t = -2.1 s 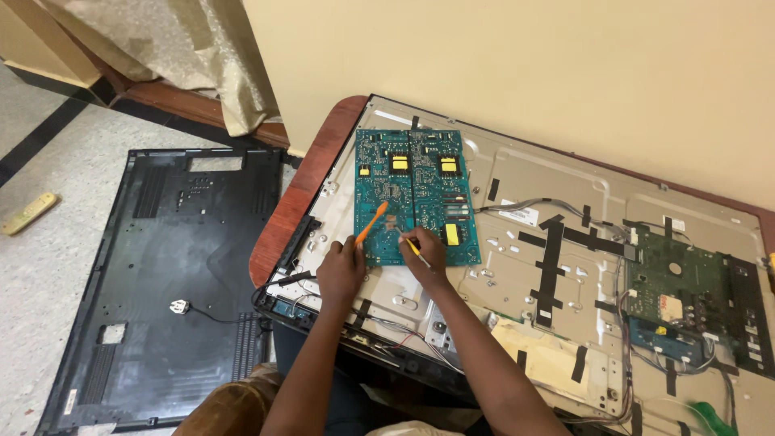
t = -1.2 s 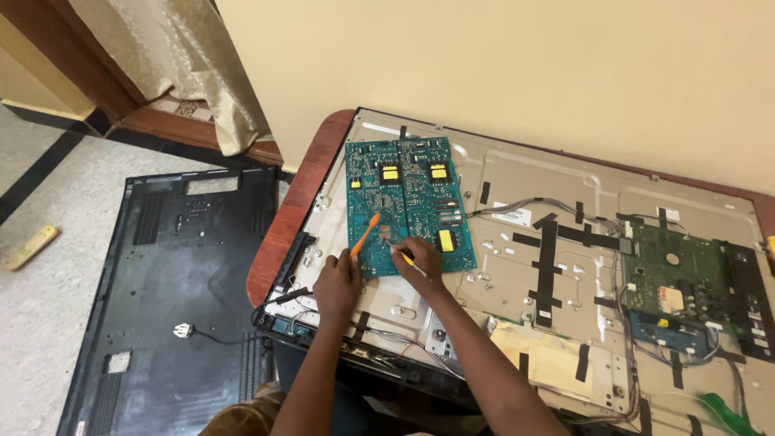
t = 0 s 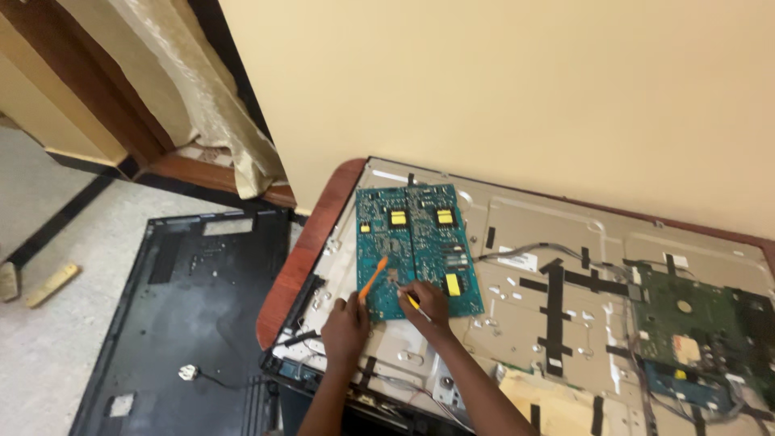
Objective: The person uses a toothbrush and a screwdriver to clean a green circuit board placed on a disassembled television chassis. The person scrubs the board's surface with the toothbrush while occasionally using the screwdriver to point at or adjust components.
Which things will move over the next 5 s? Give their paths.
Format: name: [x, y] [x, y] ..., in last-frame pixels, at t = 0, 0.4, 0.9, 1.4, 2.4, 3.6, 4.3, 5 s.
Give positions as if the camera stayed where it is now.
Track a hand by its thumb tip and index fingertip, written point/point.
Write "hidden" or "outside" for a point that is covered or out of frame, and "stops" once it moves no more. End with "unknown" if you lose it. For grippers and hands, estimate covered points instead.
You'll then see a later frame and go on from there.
orange toothbrush: [369, 283] [373, 282] [371, 283] [373, 284] [386, 296] [387, 296] [395, 299] [387, 293]
small yellow screwdriver: [412, 302] [416, 304] [417, 303] [419, 305] [421, 304] [427, 301] stops
left hand: [362, 302]/[356, 293] [363, 304]/[357, 295] [363, 304]/[357, 293] [363, 304]/[357, 296] [368, 328]/[374, 299] [385, 327]/[378, 304] [415, 323]/[408, 293] [409, 323]/[401, 307]
right hand: [401, 294]/[405, 292] [405, 296]/[409, 294] [406, 297]/[409, 293] [407, 298]/[410, 294] [411, 297]/[413, 295] [415, 291]/[418, 288] [417, 289]/[420, 286] [419, 285]/[420, 284]

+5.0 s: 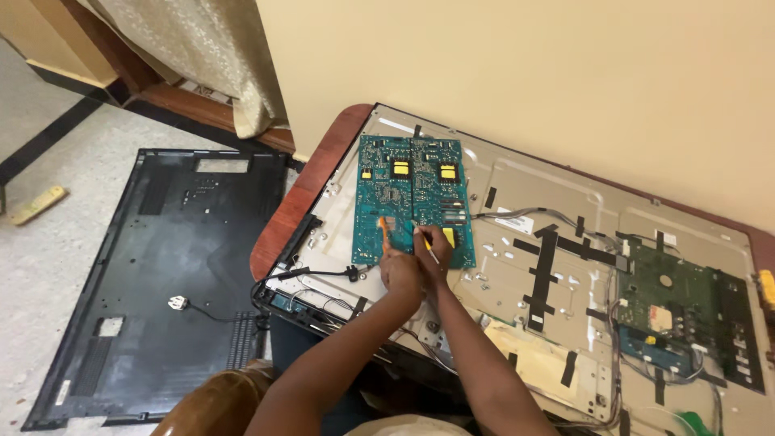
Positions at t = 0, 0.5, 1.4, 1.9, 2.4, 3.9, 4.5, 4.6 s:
orange toothbrush: [386, 241] [390, 240] [362, 229] stops
small yellow screwdriver: [427, 243] [417, 246] [410, 246] [415, 251] stops
left hand: [405, 270]/[399, 256] [383, 255]/[384, 254] [351, 243]/[351, 233] stops
right hand: [418, 232]/[420, 231] [408, 234]/[412, 232] [402, 239]/[402, 235] stops

